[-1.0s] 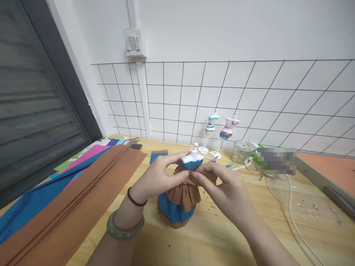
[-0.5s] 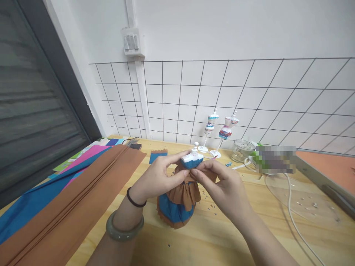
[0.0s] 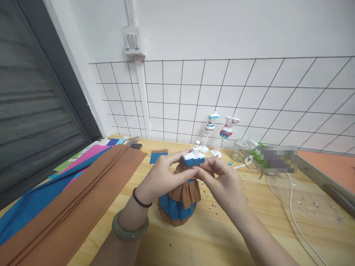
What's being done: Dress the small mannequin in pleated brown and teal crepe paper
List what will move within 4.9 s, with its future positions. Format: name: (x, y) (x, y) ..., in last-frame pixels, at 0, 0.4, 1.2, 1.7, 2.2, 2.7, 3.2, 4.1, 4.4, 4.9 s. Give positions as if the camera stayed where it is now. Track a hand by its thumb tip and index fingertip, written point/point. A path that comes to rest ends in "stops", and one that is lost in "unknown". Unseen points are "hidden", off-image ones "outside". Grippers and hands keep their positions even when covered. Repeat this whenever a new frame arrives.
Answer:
small mannequin in brown and teal paper dress: (183, 189) (181, 187) (184, 201) (183, 203) (184, 202) (184, 199) (192, 206) (206, 206) (210, 206) (212, 210)
left hand: (196, 172)/(195, 151) (189, 159)/(186, 144) (192, 163)/(191, 163) (186, 165)/(182, 169) (185, 165)/(183, 169) (193, 166)/(190, 147) (206, 171)/(196, 144) (207, 187)/(205, 186) (204, 187)/(202, 181) (213, 174)/(208, 166)
right hand: (195, 167)/(203, 173) (201, 164)/(203, 159) (196, 175)/(189, 174) (194, 176)/(187, 175) (190, 181)/(182, 178) (208, 162)/(209, 154) (210, 163)/(208, 152) (220, 153)/(214, 155) (222, 152)/(215, 154) (219, 155)/(209, 153)

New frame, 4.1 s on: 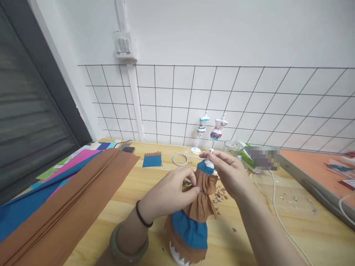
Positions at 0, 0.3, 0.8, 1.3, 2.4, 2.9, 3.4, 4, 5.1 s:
small mannequin in brown and teal paper dress: (196, 207) (199, 206) (201, 211) (199, 212) (181, 201) (176, 203) (176, 201) (170, 200) (151, 204)
left hand: (197, 188)/(195, 188) (194, 188)/(191, 182) (202, 175)/(198, 167) (204, 189)/(201, 162) (184, 165)/(176, 159) (183, 165)/(170, 159) (179, 160)/(171, 156) (155, 152)/(166, 146) unknown
right hand: (209, 155)/(204, 157) (211, 154)/(204, 155) (208, 156)/(199, 155) (206, 155)/(197, 155) (189, 178)/(188, 181) (186, 181)/(184, 189) (193, 169)/(191, 169) (186, 179)/(179, 191) (178, 261)/(167, 254)

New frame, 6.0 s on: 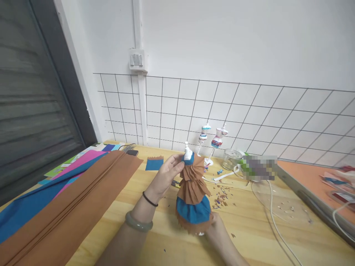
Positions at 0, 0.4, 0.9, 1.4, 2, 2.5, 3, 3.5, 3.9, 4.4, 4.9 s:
small mannequin in brown and teal paper dress: (192, 191) (193, 198) (196, 200) (194, 200) (192, 196) (191, 196) stops
left hand: (185, 163)/(187, 156) (197, 178)/(193, 160) (204, 181)/(197, 158) (203, 181)/(197, 158) (197, 175)/(191, 152) (197, 176)/(195, 155) (197, 181)/(195, 158) (198, 179)/(200, 163) (198, 181)/(200, 162) (197, 183)/(200, 164) (198, 179)/(200, 164)

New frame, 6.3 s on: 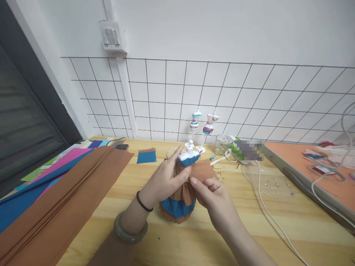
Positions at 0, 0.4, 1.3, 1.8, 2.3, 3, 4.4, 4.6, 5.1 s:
small mannequin in brown and teal paper dress: (181, 188) (181, 187) (178, 187) (177, 188) (148, 161) (153, 179) (159, 176) (160, 177) (163, 179)
left hand: (190, 167)/(185, 142) (189, 165)/(185, 143) (189, 167)/(189, 149) (187, 164)/(189, 158) (147, 141)/(145, 132) (147, 140)/(152, 137) (155, 139)/(156, 136) (157, 139)/(158, 136) (163, 142)/(163, 138)
right hand: (191, 178)/(205, 198) (198, 172)/(203, 187) (189, 189)/(181, 176) (187, 190)/(179, 176) (207, 167)/(203, 163) (181, 183)/(176, 177) (183, 168)/(179, 184) stops

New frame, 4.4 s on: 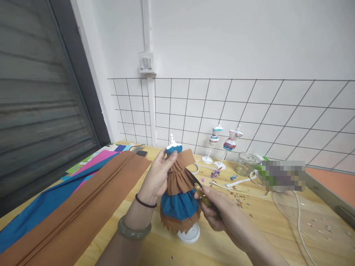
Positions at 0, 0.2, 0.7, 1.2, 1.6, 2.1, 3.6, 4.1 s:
small mannequin in brown and teal paper dress: (179, 188) (180, 190) (183, 191) (187, 193) (190, 194) (191, 196) (196, 200) (200, 201)
yellow and green cutter: (202, 191) (201, 189) (202, 188) (203, 186) (203, 185) (205, 186) (209, 186) (211, 187)
left hand: (178, 151)/(178, 149) (180, 152)/(180, 148) (186, 155)/(185, 151) (187, 154)/(185, 150) (186, 152)/(186, 149) (186, 152)/(188, 150) (192, 156)/(192, 147) (194, 159)/(190, 145)
right hand: (204, 184)/(197, 200) (204, 184)/(197, 199) (207, 184)/(199, 199) (207, 185)/(203, 199) (204, 193)/(200, 196) (207, 194)/(202, 194) (212, 196)/(206, 195) (214, 196)/(207, 193)

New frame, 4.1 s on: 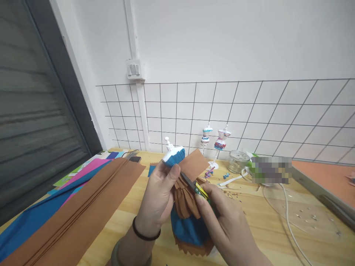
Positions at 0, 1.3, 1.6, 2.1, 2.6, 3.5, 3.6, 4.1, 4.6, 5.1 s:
small mannequin in brown and teal paper dress: (186, 205) (189, 207) (189, 206) (188, 206) (189, 205) (178, 200) (174, 199) (173, 202) (187, 220) (189, 221)
yellow and green cutter: (197, 189) (199, 190) (199, 189) (198, 188) (199, 189) (222, 177) (223, 173) hidden hidden hidden
brown crepe paper offcut: hidden hidden hidden hidden (195, 164) (204, 168) (209, 165) (209, 191) hidden hidden
left hand: (179, 162)/(177, 149) (179, 162)/(179, 150) (179, 162)/(179, 152) (179, 163)/(181, 155) (181, 163)/(184, 155) (170, 156)/(176, 161) (171, 157)/(177, 163) (171, 163)/(176, 165) (198, 184)/(201, 174) (199, 185)/(203, 176)
right hand: (200, 198)/(195, 196) (200, 198)/(197, 192) (201, 197)/(197, 194) (201, 196)/(197, 191) (201, 196)/(196, 190) (217, 176)/(214, 182) (215, 173)/(216, 176) (218, 187)/(223, 196) (193, 189)/(189, 181) (195, 189)/(191, 183)

